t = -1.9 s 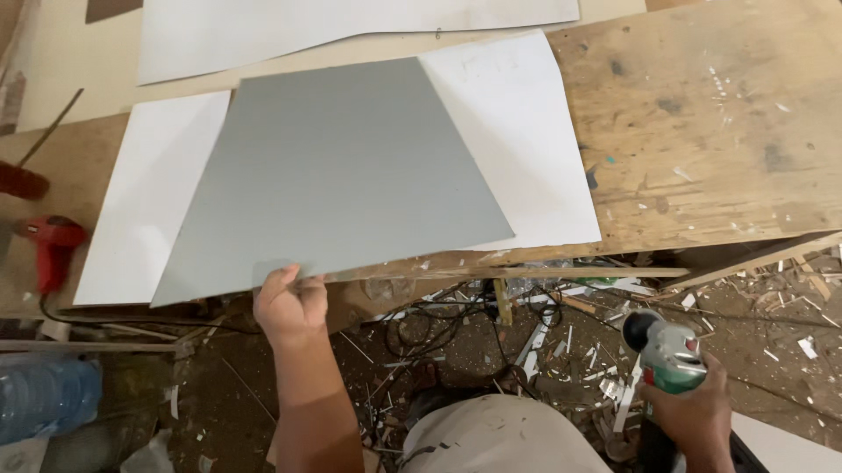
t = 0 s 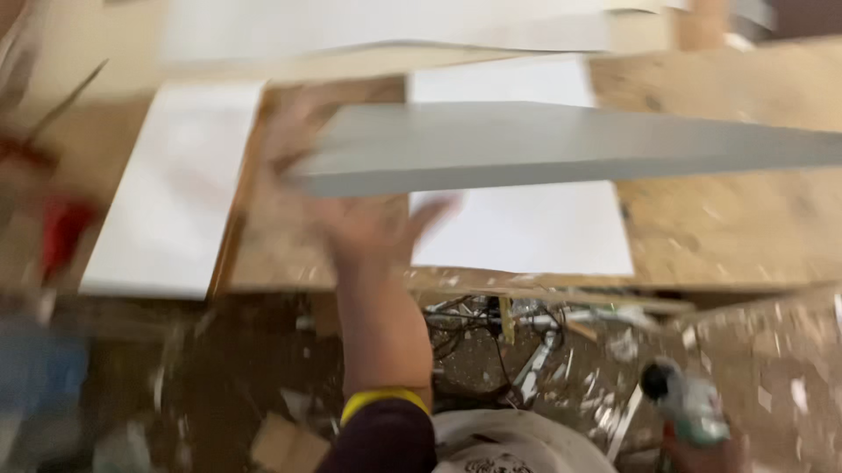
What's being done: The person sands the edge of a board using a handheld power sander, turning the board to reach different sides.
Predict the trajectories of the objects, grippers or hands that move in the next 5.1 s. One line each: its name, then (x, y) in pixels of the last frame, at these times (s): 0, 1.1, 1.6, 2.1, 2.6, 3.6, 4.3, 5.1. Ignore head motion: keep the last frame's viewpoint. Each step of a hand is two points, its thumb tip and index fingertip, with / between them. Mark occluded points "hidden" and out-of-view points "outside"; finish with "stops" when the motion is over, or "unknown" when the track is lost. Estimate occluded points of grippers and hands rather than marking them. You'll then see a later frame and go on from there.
grey laminated board: (539, 145) (438, 231) (417, 231) (417, 248) (446, 257) (483, 244) (467, 239) (472, 240)
green and silver power sander: (692, 410) hidden hidden hidden outside (495, 455) (770, 459) (614, 441)
left hand: (243, 199)/(340, 159) (406, 303)/(404, 286) (439, 333)/(447, 285) (382, 353)/(427, 298) (392, 319)/(395, 308) (388, 309)/(383, 301) (331, 293)/(348, 296) (351, 305)/(359, 296)
right hand: (659, 431)/(727, 412) (631, 417)/(681, 373) unknown

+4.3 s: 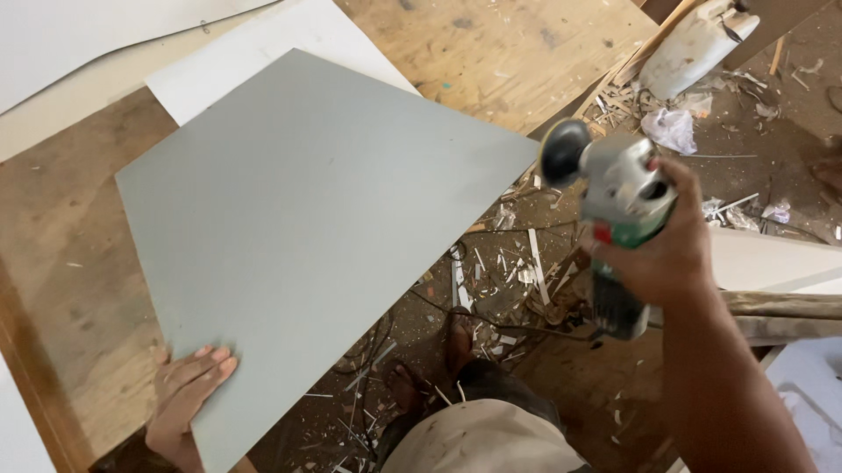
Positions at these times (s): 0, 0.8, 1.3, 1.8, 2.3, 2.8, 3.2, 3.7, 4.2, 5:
grey laminated board: (309, 217) (314, 213) (278, 231) (284, 241) (307, 225) (302, 218) (297, 224) (308, 227) (315, 215) (279, 244)
green and silver power sander: (621, 217) (537, 286) (398, 428) outside outside (487, 332) (607, 228) (632, 224) (536, 292) outside
left hand: (205, 376)/(229, 363) (238, 369)/(241, 353) (267, 346)/(253, 346) (266, 365)/(254, 347) (241, 349)/(250, 341) (228, 371)/(219, 365) (180, 374)/(208, 372) (191, 391)/(210, 374) (237, 358)/(226, 354) (263, 374)/(242, 351)
right hand: (589, 247)/(651, 165) (512, 332)/(566, 246) outside/(403, 378) outside outside/(367, 428) (496, 387)/(509, 286) (571, 264)/(632, 179) (597, 255)/(657, 172) (518, 344)/(562, 253) outside

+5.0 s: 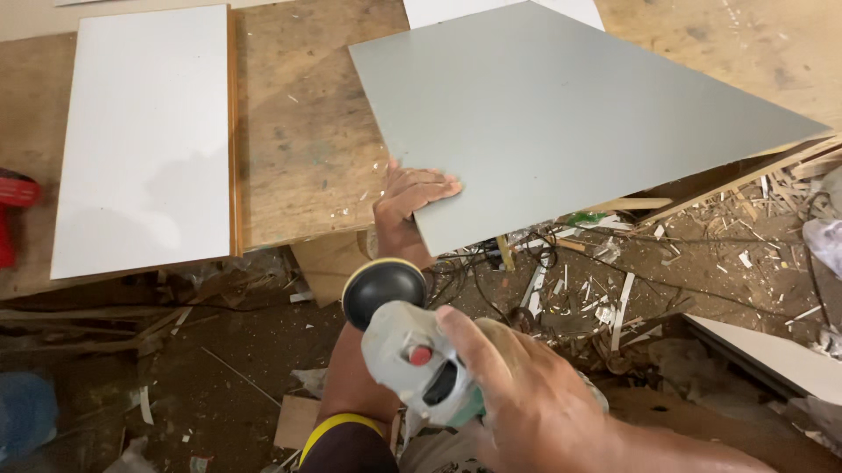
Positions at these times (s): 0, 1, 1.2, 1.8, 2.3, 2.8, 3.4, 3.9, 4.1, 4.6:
grey laminated board: (546, 112) (539, 115) (539, 114) (536, 122) (540, 120) (548, 115) (554, 120) (530, 124) (534, 127) (457, 151)
green and silver power sander: (428, 371) (498, 345) (530, 336) (595, 314) (747, 279) (494, 335) (477, 345) (610, 294) (671, 274) (825, 247)
left hand: (462, 218)/(456, 191) (455, 202)/(458, 196) (461, 205)/(460, 199) (453, 209)/(448, 196) (451, 209)/(439, 201) (449, 201)/(452, 197) (434, 199)/(450, 198) (420, 206)/(416, 197) (431, 242)/(413, 196) (322, 217)/(345, 210)
right hand: (473, 411)/(454, 314) (518, 403)/(533, 296) (540, 395)/(568, 291) (581, 369)/(628, 285) (690, 306)/(816, 249) (498, 397)/(509, 297) (501, 398)/(522, 301) (602, 349)/(662, 261) (646, 327)/(724, 243) (766, 275)/outside

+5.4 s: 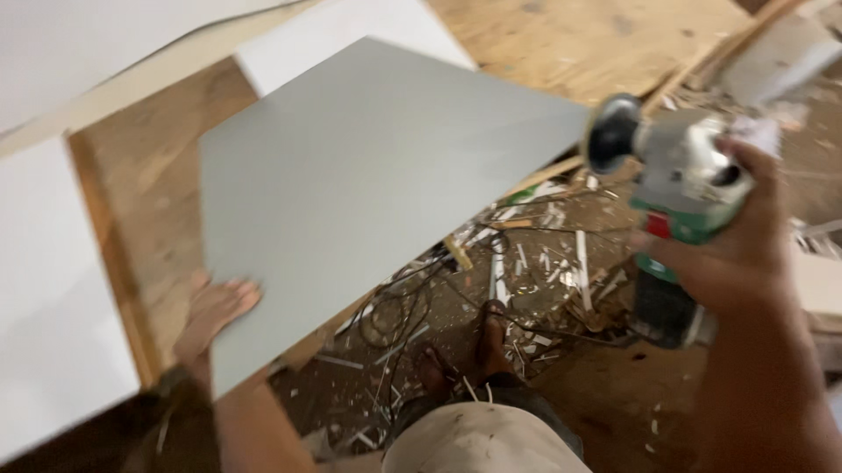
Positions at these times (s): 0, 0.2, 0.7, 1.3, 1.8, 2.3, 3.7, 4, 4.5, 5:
grey laminated board: (362, 177) (371, 178) (371, 175) (349, 191) (345, 199) (362, 182) (330, 194) (328, 198) (284, 223) (336, 207)
green and silver power sander: (684, 197) (653, 219) (508, 306) (329, 444) outside (348, 433) (671, 203) (688, 231) (652, 302) (663, 326)
left hand: (253, 336)/(254, 298) (267, 309)/(254, 303) (289, 301)/(271, 293) (259, 319)/(291, 287) (292, 330)/(285, 293) (263, 299)/(282, 288) (216, 331)/(220, 298) (188, 331)/(184, 315) (260, 338)/(251, 347) (244, 312)/(237, 292)
right hand: (639, 244)/(717, 150) (615, 267)/(686, 173) (496, 363)/(532, 257) outside/(342, 367) outside/(307, 433) outside/(366, 380) (630, 243)/(704, 153) (641, 266)/(726, 198) (621, 322)/(682, 273) (633, 344)/(693, 308)

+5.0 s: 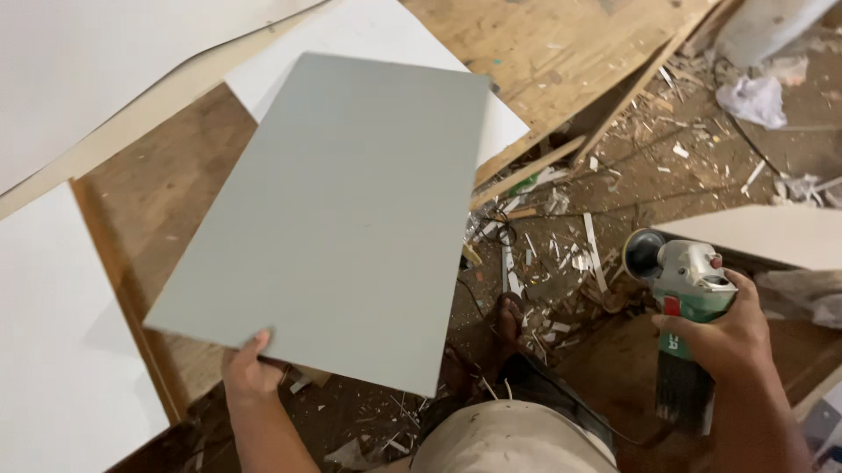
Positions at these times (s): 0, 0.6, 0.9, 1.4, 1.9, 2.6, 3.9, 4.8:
grey laminated board: (345, 217) (416, 178) (404, 203) (413, 258) (417, 259) (399, 254) (399, 244) (409, 171)
green and silver power sander: (689, 300) (672, 288) (595, 299) (443, 387) (392, 397) (482, 301) (435, 344) (597, 208)
left hand: (269, 331)/(259, 311) (284, 236)/(263, 255) (305, 239)/(259, 236) (318, 242)/(323, 247) (338, 234)/(314, 232) (329, 223)/(282, 224) (331, 220)/(283, 219) (339, 244)/(274, 231)
right hand: (660, 321)/(719, 277) (645, 308)/(695, 268) (571, 324)/(613, 280) (441, 414)/(458, 357) (404, 427)/(404, 371) (470, 322)/(490, 288) (435, 373)/(454, 322) (579, 235)/(614, 193)

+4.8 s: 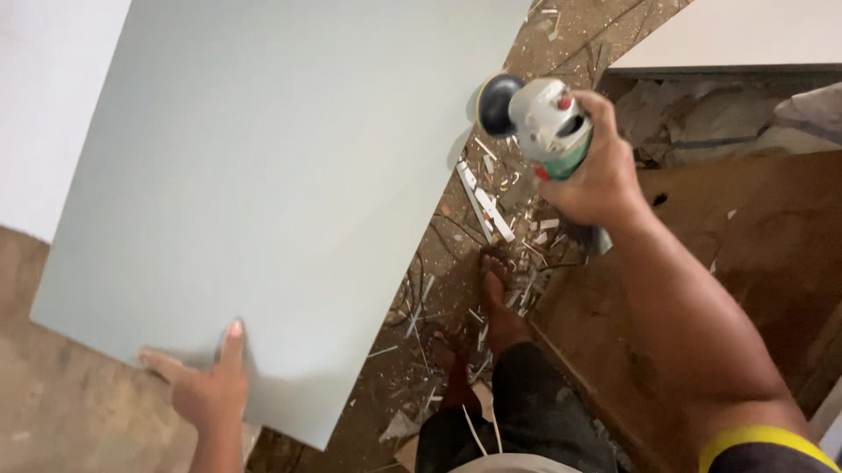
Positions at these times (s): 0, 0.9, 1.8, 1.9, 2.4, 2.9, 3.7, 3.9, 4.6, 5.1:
grey laminated board: (276, 171) (283, 172) (323, 277) (324, 276) (331, 287) (324, 282) (264, 234) (267, 221) (279, 160) (295, 130)
green and silver power sander: (553, 131) (581, 58) (403, 412) (390, 440) (391, 463) (419, 395) (429, 347) (501, 230) (446, 318) (539, 132)
left hand: (234, 327)/(135, 363) (235, 325)/(140, 361) (235, 292)/(152, 335) (238, 291)/(157, 334) (239, 293)/(208, 320) (237, 287)/(152, 333) (234, 310)/(144, 345) (236, 313)/(144, 348) (301, 196)/(219, 198) (311, 215)/(224, 203)
right hand: (540, 180)/(571, 99) (562, 104)/(594, 11) (421, 454)/(415, 374) outside/(397, 408) outside/(392, 431) (436, 427)/(428, 365) (452, 377)/(441, 318) (489, 269)/(508, 205) (476, 334)/(444, 278) (543, 178)/(553, 99)

